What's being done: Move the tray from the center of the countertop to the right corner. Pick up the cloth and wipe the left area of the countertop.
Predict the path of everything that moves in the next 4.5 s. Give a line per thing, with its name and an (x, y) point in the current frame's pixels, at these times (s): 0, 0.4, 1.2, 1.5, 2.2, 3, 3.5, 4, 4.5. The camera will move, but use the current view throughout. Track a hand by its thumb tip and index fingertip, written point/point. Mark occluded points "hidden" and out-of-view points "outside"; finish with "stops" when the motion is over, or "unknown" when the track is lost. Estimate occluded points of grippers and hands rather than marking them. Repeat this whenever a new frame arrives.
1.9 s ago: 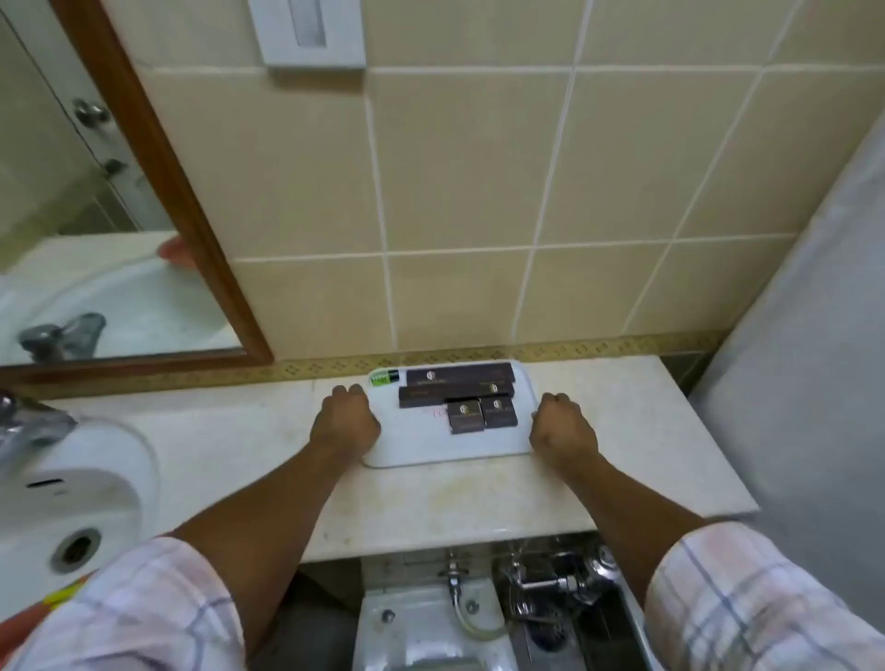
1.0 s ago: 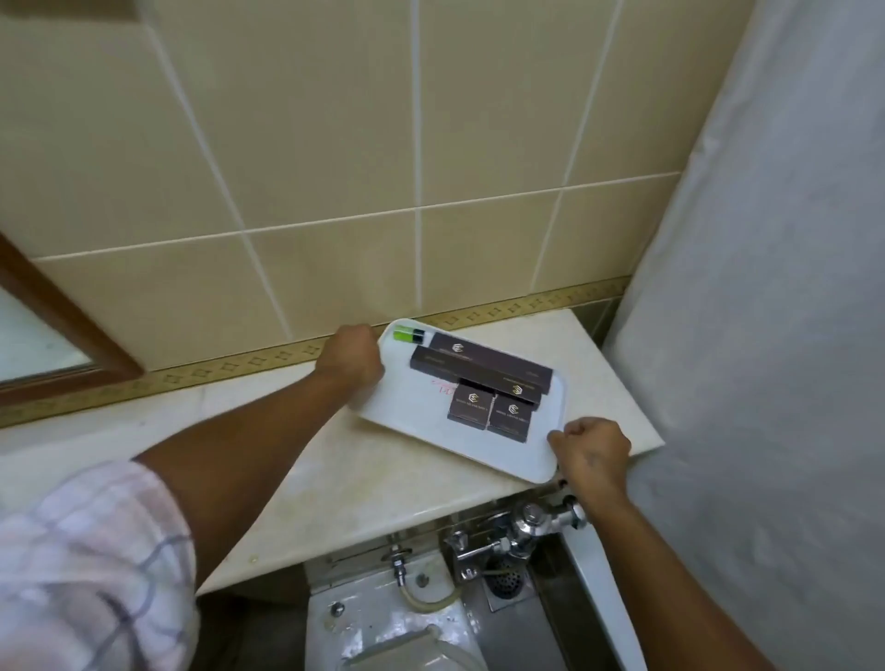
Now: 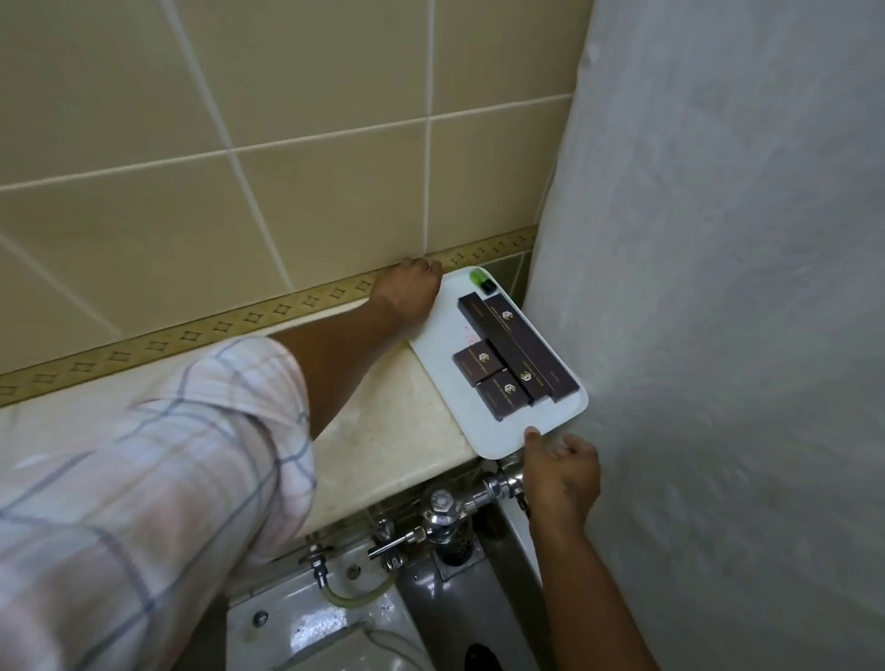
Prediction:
white tray with toiletry boxes: (495, 364) (456, 363) stops
yellow cleaning cloth: outside outside outside outside (163, 493) outside (286, 465) (332, 393) (83, 481)
left hand: (413, 291)/(426, 272) (86, 450)/(63, 386) outside outside outside outside outside outside outside
right hand: (530, 432)/(551, 440) (141, 435)/(169, 394) outside outside (169, 458)/(202, 404) outside (301, 453)/(303, 411) (324, 364)/(320, 336) (83, 452)/(85, 412)

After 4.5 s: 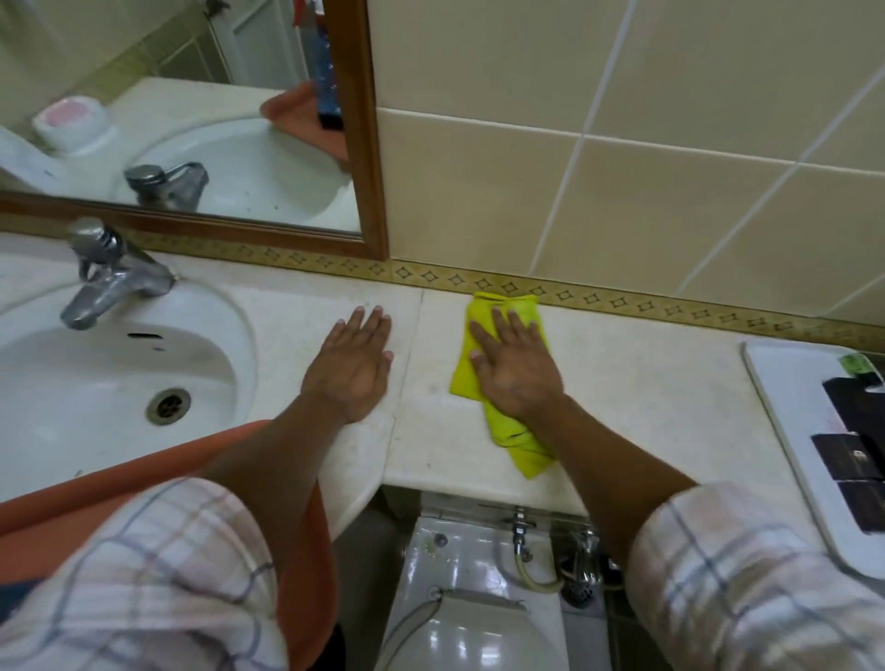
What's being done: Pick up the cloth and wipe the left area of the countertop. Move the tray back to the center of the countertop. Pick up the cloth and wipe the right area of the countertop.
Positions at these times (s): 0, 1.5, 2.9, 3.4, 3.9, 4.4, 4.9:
white tray with toiletry boxes: (834, 450) (834, 450) (683, 405) (621, 367) stops
yellow cleaning cloth: (502, 379) (456, 436) (476, 424) (476, 424) (453, 439) (731, 517) (856, 482)
left hand: (388, 352)/(385, 316) (389, 349)/(379, 327) (547, 389)/(536, 396) (507, 364)/(498, 371) (454, 394)/(439, 381) (683, 427)/(665, 410) (800, 389)/(786, 345)
right hand: (477, 352)/(478, 321) (432, 406)/(451, 363) (803, 415)/(790, 423) (723, 365)/(714, 383) (436, 442)/(472, 437) (660, 514)/(682, 502) (833, 488)/(878, 473)

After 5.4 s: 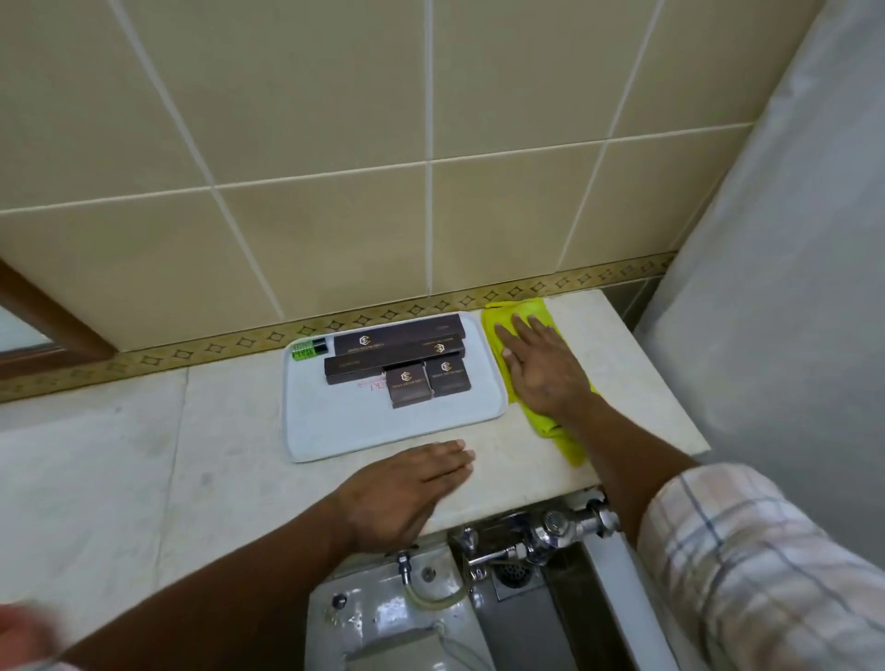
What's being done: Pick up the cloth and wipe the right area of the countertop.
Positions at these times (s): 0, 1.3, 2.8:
yellow cleaning cloth: (532, 371) (546, 371) outside
left hand: (437, 495)/(471, 461) (437, 492)/(469, 458) outside
right hand: (511, 353)/(503, 327) (531, 358)/(525, 330) outside

